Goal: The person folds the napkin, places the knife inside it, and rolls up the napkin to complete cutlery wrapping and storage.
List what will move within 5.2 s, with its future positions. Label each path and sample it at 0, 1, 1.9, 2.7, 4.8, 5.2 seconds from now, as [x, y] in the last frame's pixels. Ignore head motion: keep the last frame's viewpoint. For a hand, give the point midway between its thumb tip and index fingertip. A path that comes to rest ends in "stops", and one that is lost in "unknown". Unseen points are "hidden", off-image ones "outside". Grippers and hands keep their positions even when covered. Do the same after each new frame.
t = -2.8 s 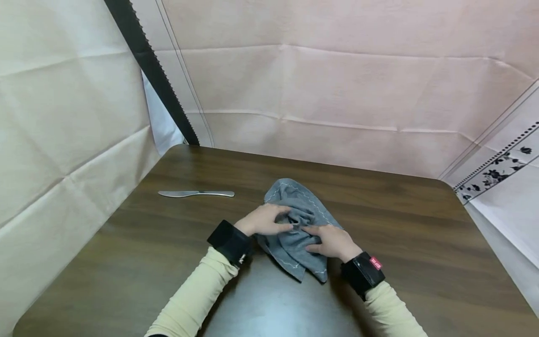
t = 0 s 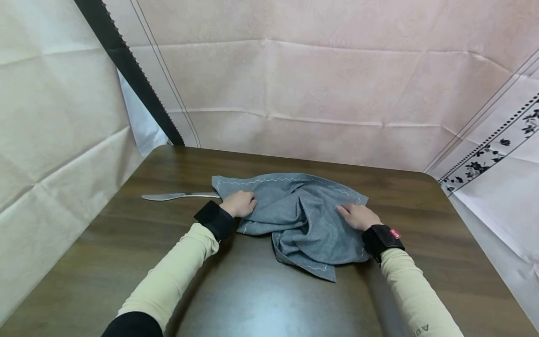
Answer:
gray cloth napkin with white stitching: [302, 219] [311, 214] [302, 215] [307, 218] [304, 243] [301, 241]
left hand: [254, 201] [258, 212] unknown

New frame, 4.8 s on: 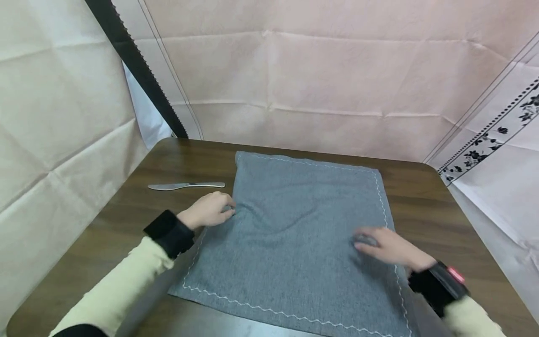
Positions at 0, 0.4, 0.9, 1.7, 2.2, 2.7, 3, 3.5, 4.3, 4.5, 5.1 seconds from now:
gray cloth napkin with white stitching: [305, 230] [302, 230] [307, 231] [303, 220] [304, 222] [304, 222] [304, 222] [306, 225] [309, 225] stops
left hand: [232, 211] [230, 199] [220, 210] [248, 187] [256, 195] [243, 254] [228, 270] [197, 293] [240, 248] [243, 243] [248, 251]
right hand: [354, 241] [348, 214] [354, 213] [347, 199] [347, 211] [358, 265] [359, 270] [359, 270] [271, 255] [244, 252] [266, 230]

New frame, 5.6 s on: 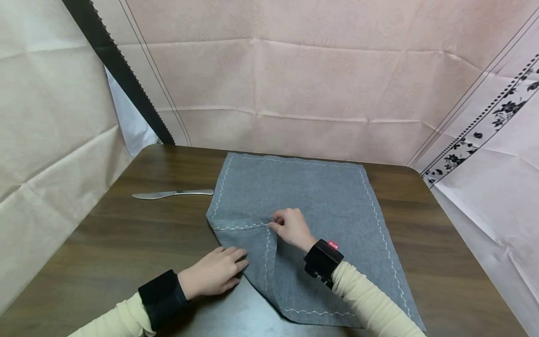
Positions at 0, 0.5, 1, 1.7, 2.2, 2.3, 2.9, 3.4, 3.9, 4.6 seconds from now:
right hand: [269, 226] [281, 220] [285, 218] [291, 215] [294, 213] [295, 213] [299, 211] [304, 208] [306, 206] [309, 205]

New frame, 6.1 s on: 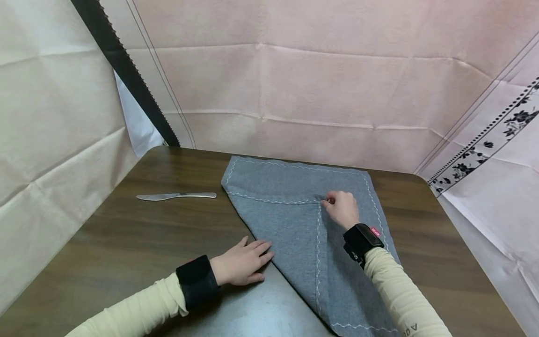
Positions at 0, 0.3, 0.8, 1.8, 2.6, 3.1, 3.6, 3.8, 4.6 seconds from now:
gray cloth napkin with white stitching: [315, 230] [316, 229] [317, 228] [320, 227] [322, 225] [324, 224] [326, 223] [326, 222] [328, 217]
right hand: [323, 204] [325, 201] [329, 197] [337, 197] [342, 196] [346, 193] [350, 190] [352, 189] [357, 185]

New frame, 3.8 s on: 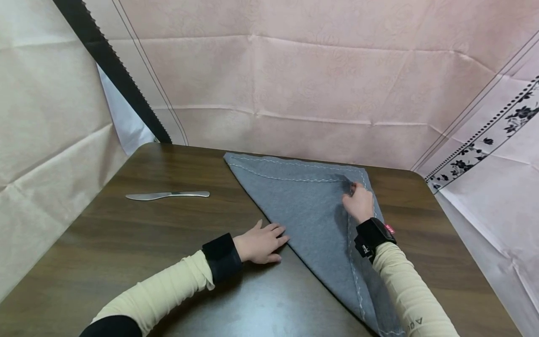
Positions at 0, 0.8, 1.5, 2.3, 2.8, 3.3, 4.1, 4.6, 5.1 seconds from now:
gray cloth napkin with white stitching: [323, 221] [325, 216] [327, 212] [330, 207] [331, 208] [330, 207] [327, 207] [317, 209] [310, 208]
right hand: [350, 188] [354, 183] [360, 179] [366, 173] [367, 172] unknown

